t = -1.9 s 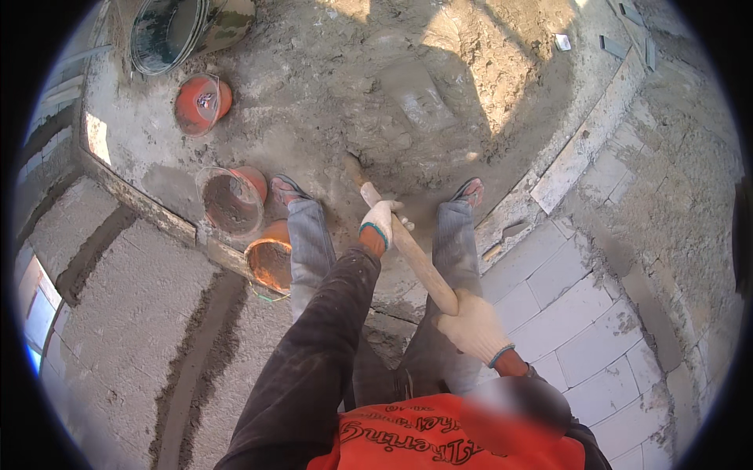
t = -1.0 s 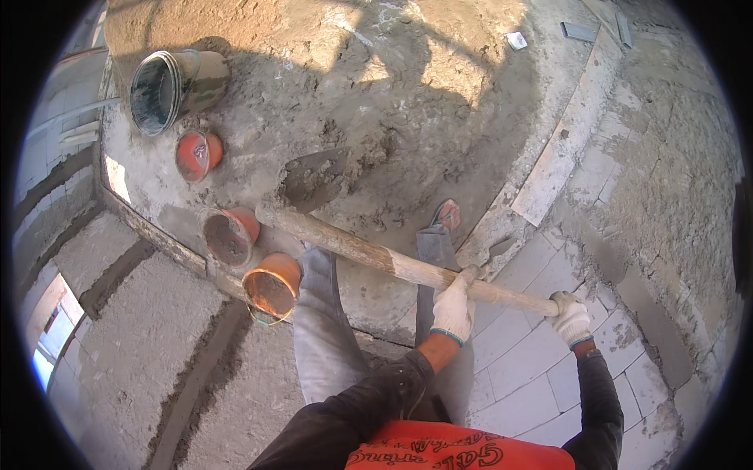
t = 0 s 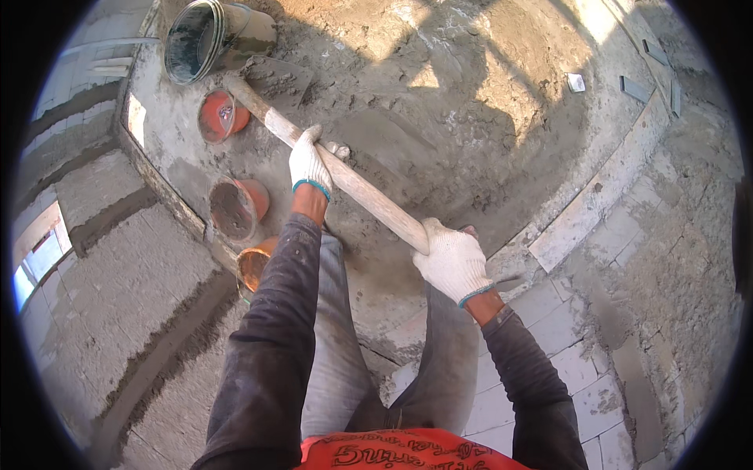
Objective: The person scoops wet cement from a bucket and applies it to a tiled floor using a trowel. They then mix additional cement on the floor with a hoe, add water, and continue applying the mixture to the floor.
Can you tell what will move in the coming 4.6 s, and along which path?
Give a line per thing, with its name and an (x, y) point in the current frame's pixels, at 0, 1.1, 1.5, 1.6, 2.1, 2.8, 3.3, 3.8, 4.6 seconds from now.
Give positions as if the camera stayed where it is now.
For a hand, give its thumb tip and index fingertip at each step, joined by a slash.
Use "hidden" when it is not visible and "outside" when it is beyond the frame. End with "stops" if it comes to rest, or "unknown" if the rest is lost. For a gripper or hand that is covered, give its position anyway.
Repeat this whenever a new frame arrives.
hoe with long wooden handle: (329, 164) (204, 269) (224, 260) (236, 251) (210, 278) (347, 275) (248, 346) (273, 313) (347, 124)
left hand: (323, 131)/(324, 139) (236, 224)/(253, 223) (222, 241)/(226, 240) (232, 234)/(235, 235) (196, 253)/(204, 254) (366, 227)/(367, 233) (259, 310)/(268, 310) (275, 300)/(277, 298) (355, 94)/(352, 98)
right hand: (428, 262)/(435, 244) (173, 443)/(171, 398) (311, 333)/(317, 308) (340, 289)/(342, 270) (357, 305)/(353, 281) (356, 400)/(377, 377) outside/(308, 444) (384, 325)/(384, 310) (416, 226)/(434, 203)

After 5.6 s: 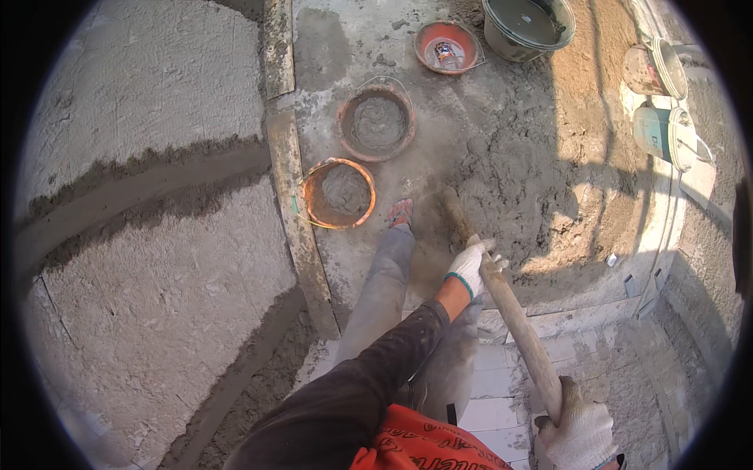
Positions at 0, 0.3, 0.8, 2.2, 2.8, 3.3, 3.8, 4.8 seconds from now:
hoe with long wooden handle: (492, 276) (362, 280) (348, 267) (503, 304) (502, 262) (513, 301) (499, 197) (500, 283)
left hand: (491, 241)/(488, 246) (367, 252)/(367, 252) (363, 257)/(358, 252) (499, 276)/(494, 281) (507, 243)/(501, 244) (518, 284)/(514, 286) (503, 167)/(496, 160) (495, 243)/(485, 244)
right hand: (537, 425)/(557, 385) (475, 428)/(482, 387) (468, 315)/(471, 304) (533, 392)/(543, 381) (539, 356)/(545, 345) (530, 392)/(536, 386) (496, 309)/(505, 300) (518, 394)/(534, 352)

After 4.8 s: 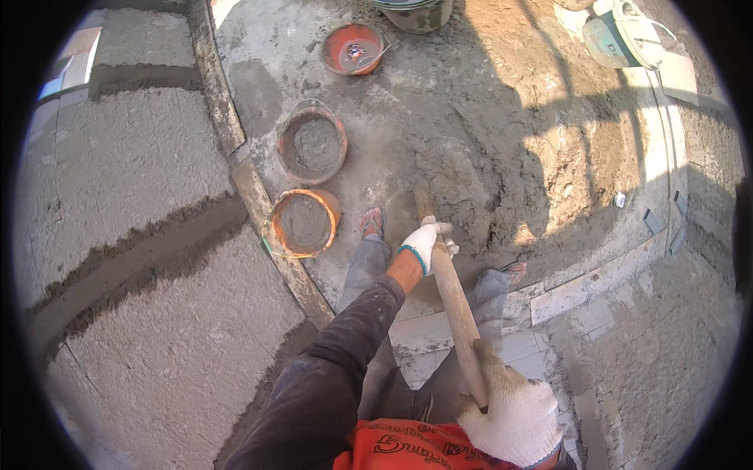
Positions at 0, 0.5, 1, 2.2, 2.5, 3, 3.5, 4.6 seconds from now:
hoe with long wooden handle: (444, 268) (335, 242) (293, 240) (429, 282) (362, 305) (318, 288) (329, 305) (483, 294)
left hand: (447, 225)/(439, 229) (335, 210)/(329, 209) (323, 230)/(310, 221) (441, 245)/(435, 250) (368, 258)/(368, 263) (321, 276)/(320, 275) (345, 299)/(339, 294) (475, 266)/(473, 272)
right hand: (470, 402)/(483, 345) (458, 363)/(467, 329) (443, 302)/(450, 281) (429, 384)/(453, 340) (391, 446)/(379, 397) (450, 329)/(440, 314) (445, 392)/(444, 371) (525, 351)/(531, 334)

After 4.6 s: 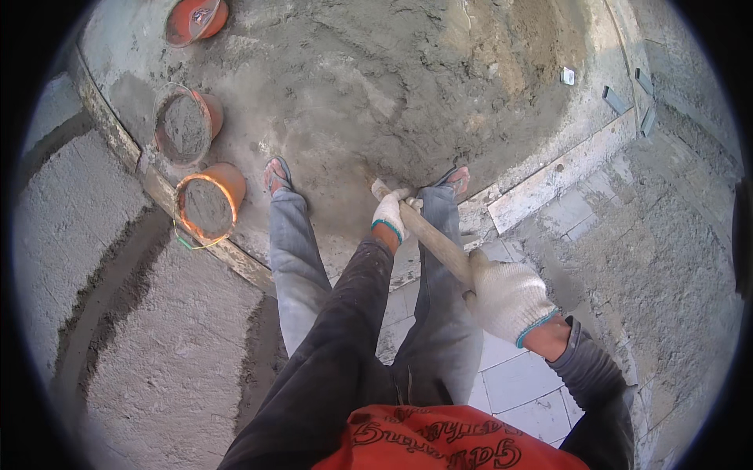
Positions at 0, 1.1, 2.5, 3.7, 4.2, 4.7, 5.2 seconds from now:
hoe with long wooden handle: (414, 223) (191, 206) (455, 121) (446, 158) (363, 222) (233, 264) (212, 288)
left hand: (407, 189)/(407, 195) (234, 192)/(224, 186) (389, 284)/(396, 274) (489, 194)/(485, 199) (359, 175)/(390, 173) (234, 243)/(241, 242) (193, 257)/(200, 252)
right hand: (477, 298)/(483, 271) (371, 232)/(376, 210) (536, 224)/(547, 196) (503, 264)/(512, 246) (458, 420)/(486, 385) (394, 285)/(393, 266) (380, 303)/(385, 288)

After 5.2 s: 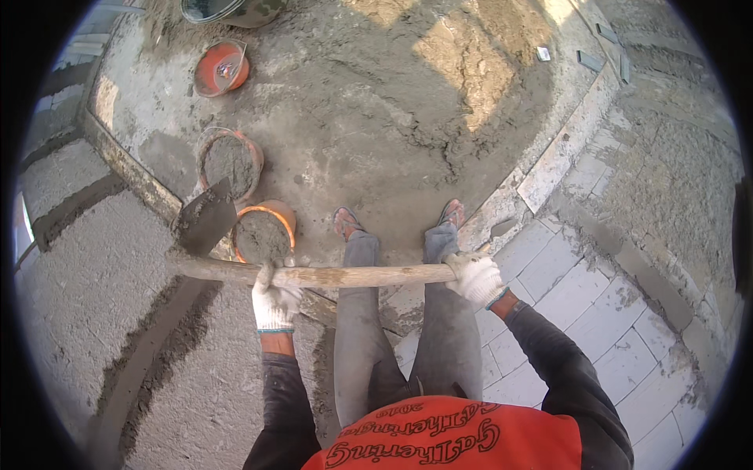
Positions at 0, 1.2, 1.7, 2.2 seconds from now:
hoe with long wooden handle: (294, 276) (510, 104) stops
left hand: (267, 259)/(272, 255) (364, 304)/(360, 308) (385, 315)/(380, 320) (404, 331)/(402, 325)
right hand: (451, 276)/(451, 261) (477, 258)/(480, 260) (483, 254)/(485, 259) (494, 264)/(494, 258)

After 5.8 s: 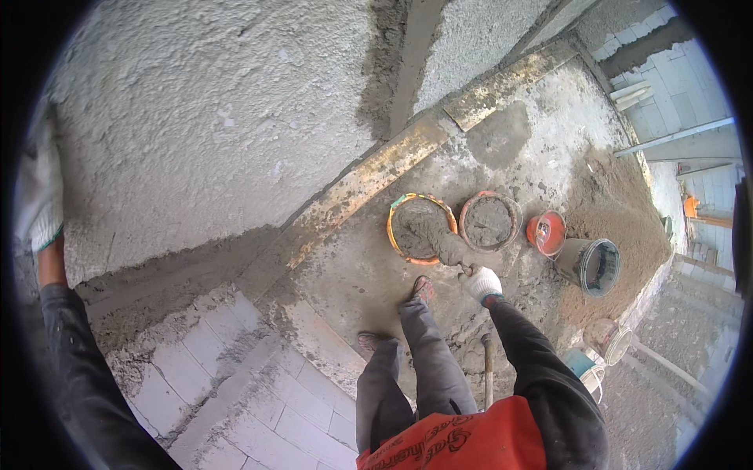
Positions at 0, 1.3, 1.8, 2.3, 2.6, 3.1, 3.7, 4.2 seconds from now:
steel trowel with wooden handle: (452, 251) hidden (380, 292) (482, 279) (461, 237) (447, 258) (292, 281) hidden
left hand: (97, 106)/(67, 84) (202, 441)/(197, 440) (318, 438)/(318, 435) (346, 457)/(347, 455) (380, 465)/(381, 467) (383, 454)/(379, 454) (272, 464)/outside outside

